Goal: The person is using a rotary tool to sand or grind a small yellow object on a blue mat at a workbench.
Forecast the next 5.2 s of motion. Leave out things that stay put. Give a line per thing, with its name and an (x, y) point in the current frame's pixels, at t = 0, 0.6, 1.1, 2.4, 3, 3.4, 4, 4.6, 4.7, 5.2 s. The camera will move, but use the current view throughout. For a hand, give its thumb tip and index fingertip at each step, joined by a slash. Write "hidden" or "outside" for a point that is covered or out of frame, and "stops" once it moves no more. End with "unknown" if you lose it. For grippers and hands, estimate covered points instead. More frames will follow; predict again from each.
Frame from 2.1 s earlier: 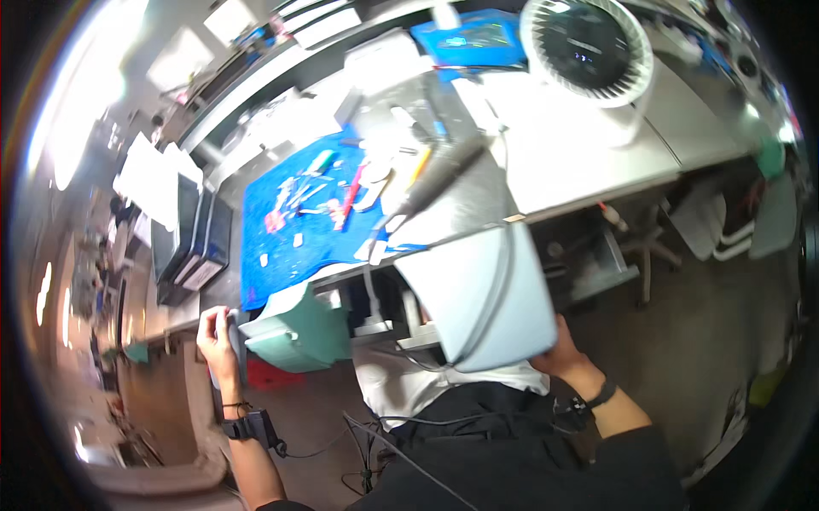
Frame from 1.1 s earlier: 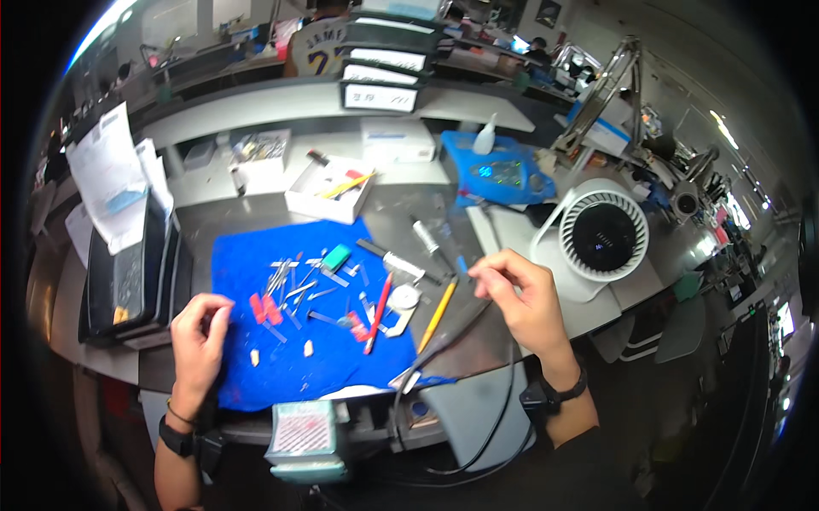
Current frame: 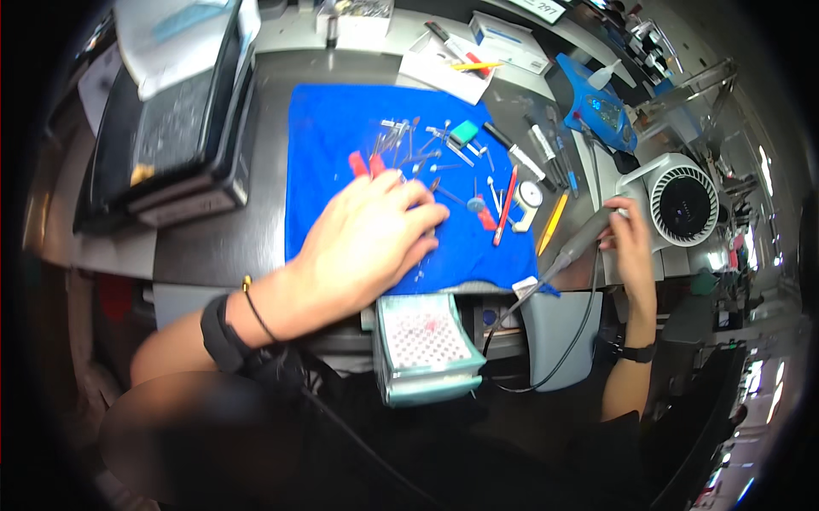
gray rotary handpiece: (582, 239) (611, 256) (532, 279) (534, 308) (536, 318) (538, 297) (582, 234) (559, 215) (561, 215) (566, 237)
small yellow tooth model: (429, 266) (446, 305) (435, 317) (422, 347) (426, 356) (416, 275) (300, 423) (365, 386) (367, 384) (335, 414)
left hand: (425, 244)/(436, 218) (443, 318)/(455, 296) (412, 326)/(422, 305) (413, 365)/(427, 332) (410, 370)/(428, 333) (402, 298)/(411, 268) (301, 435)/(300, 418) (378, 401)/(385, 389) (365, 396)/(374, 384) (336, 418)/(339, 409)
right hand: (614, 215)/(607, 207) (611, 255)/(590, 210) (581, 287)/(502, 253) (568, 317)/(505, 289) (576, 334)/(505, 306) (568, 311)/(523, 276) (560, 222)/(564, 199) (571, 217)/(555, 193) (573, 219)/(559, 195) (608, 280)/(605, 249)

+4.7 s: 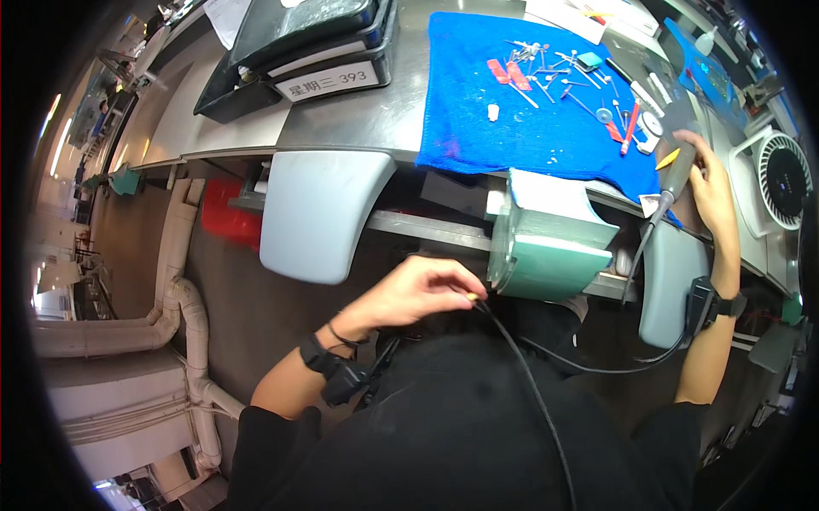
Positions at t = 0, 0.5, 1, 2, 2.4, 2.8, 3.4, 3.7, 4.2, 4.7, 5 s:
small yellow tooth model: (471, 296) (424, 331) hidden hidden hidden hidden hidden hidden hidden hidden hidden
left hand: (466, 304)/(479, 295) (424, 334)/(431, 325) (378, 295)/(382, 296) (409, 342)/(394, 338) (426, 346)/(413, 335) (448, 342)/(422, 332) (461, 325)/(454, 320) (467, 336)/(462, 324) (493, 339)/(507, 319) (489, 339)/(503, 319) (486, 333)/(497, 312)
right hand: (693, 169)/(680, 140) (727, 211)/(723, 175) (640, 492)/(613, 489) (567, 385)/(571, 380) (536, 382)/(538, 359) (553, 377)/(560, 356) (561, 366)/(564, 347) (556, 374)/(566, 351) (561, 378)/(564, 355) (540, 377)/(542, 347) (552, 378)/(555, 341)

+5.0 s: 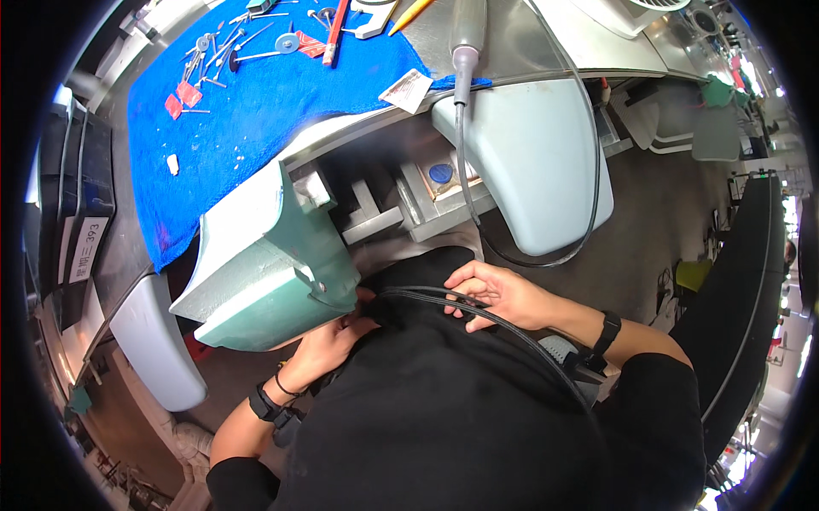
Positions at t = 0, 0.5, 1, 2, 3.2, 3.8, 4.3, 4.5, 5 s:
left hand: (374, 327)/(371, 300) (376, 321)/(373, 294) (385, 322)/(383, 295) (402, 342)/(395, 314) (400, 345)/(391, 310) (396, 347)/(387, 309) (401, 347)/(396, 313) (402, 347)/(399, 315) (412, 348)/(416, 317)
right hand: (468, 332)/(448, 291) (445, 336)/(412, 291) (440, 343)/(395, 295) (449, 337)/(431, 290) (471, 322)/(474, 298) (550, 339)/(535, 322) (476, 356)/(458, 337) (458, 342)/(447, 323) (451, 344)/(436, 316)

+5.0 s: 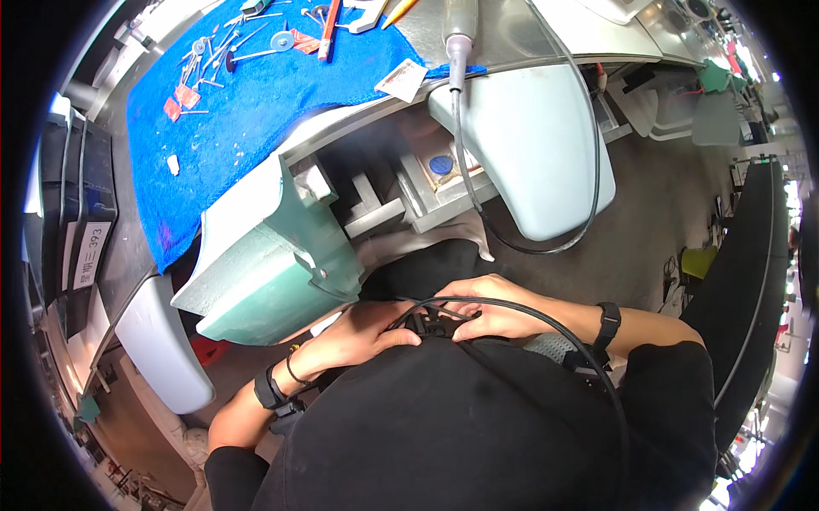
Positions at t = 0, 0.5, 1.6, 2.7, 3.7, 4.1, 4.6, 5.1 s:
left hand: (418, 342)/(422, 311) (423, 343)/(432, 319) (428, 339)/(428, 323) (432, 341)/(428, 330) (361, 334)/(369, 316) (370, 324)/(364, 318) (308, 321)/(324, 308) (224, 400)/(245, 396)
right hand: (458, 337)/(442, 309) (462, 342)/(439, 310) (456, 339)/(434, 298) (450, 345)/(434, 307) (468, 335)/(459, 312) (457, 329)/(454, 307) (449, 299)/(443, 296) (517, 242)/(501, 245)

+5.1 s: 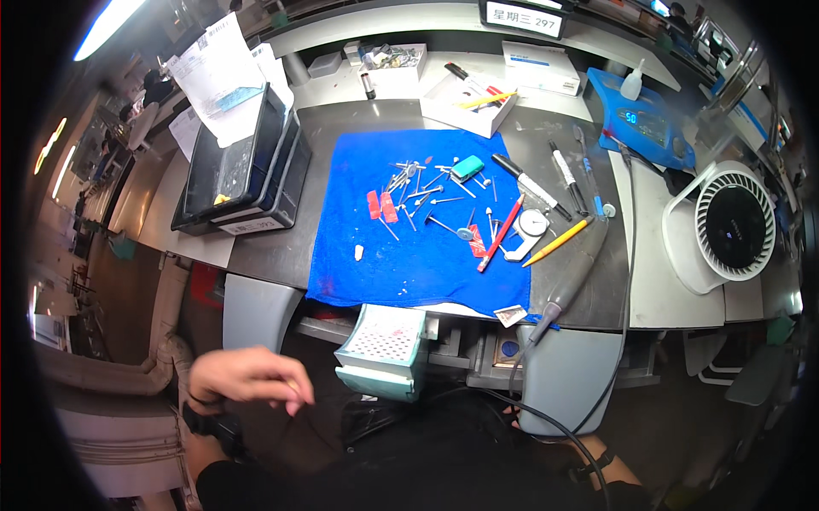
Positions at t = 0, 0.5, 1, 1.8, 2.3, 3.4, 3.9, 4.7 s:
gray rotary handpiece: (576, 268) (576, 268) (566, 275) (500, 254) (568, 250) (551, 266) (531, 261) (490, 253)
left hand: (297, 390)/(309, 397) (390, 273)/(416, 254) (386, 276)/(389, 270) (377, 286)/(389, 275) (399, 422)/(432, 411) (381, 257)/(393, 243) (379, 282)/(386, 268) (388, 323)/(396, 310)
right hand: (525, 417)/(515, 413) (626, 427)/(617, 415) (584, 246)/(584, 240) (479, 272)/(495, 228) (532, 232)/(535, 208) (510, 252)/(520, 223) (503, 268)/(520, 215) (496, 242)/(502, 217)

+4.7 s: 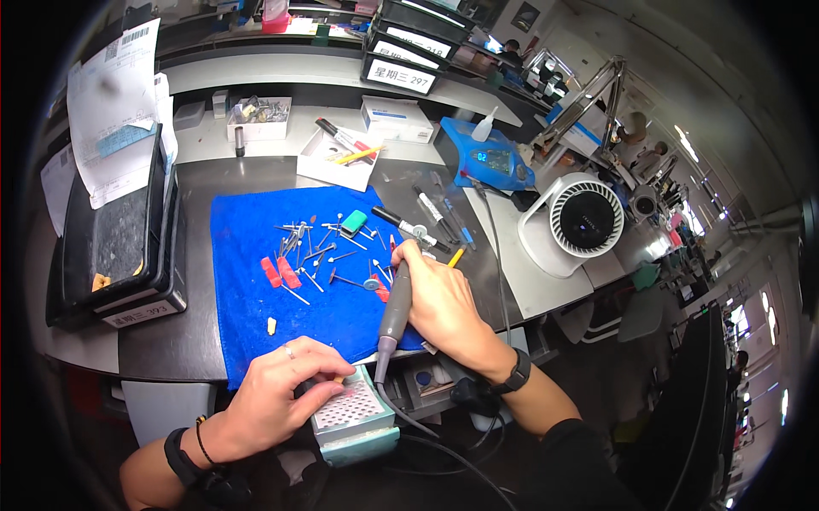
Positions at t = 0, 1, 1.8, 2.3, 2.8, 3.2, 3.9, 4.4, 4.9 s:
gray rotary handpiece: (399, 296) (444, 249) (481, 248) (463, 260) (470, 275) (429, 355) (428, 369) stops
small yellow tooth model: hidden (337, 382) (339, 386) (334, 379) (349, 385) (349, 408) stops
red pencil: (393, 245) (424, 206) (450, 211) (450, 211) hidden hidden hidden hidden hidden
yellow craft knife: (456, 258) hidden (466, 219) (471, 208) stops
dial thickness gauge: hidden (425, 258) (440, 245) (432, 244) (439, 203) stops
white marker with black cap: (407, 227) (410, 223) (440, 205) (440, 205) hidden hidden hidden hidden hidden
left hand: (338, 387)/(345, 371) (343, 394)/(347, 379) (342, 394)/(347, 379) (335, 387)/(340, 371) (350, 402)/(353, 374) (347, 426)/(352, 393) (351, 426)/(339, 410) stops
right hand: (401, 286)/(404, 261) (433, 240)/(447, 222) (472, 242)/(480, 225) (443, 249)/(453, 232) (474, 267)/(427, 239) (458, 359)/(409, 356) (448, 379)/(409, 372) stops

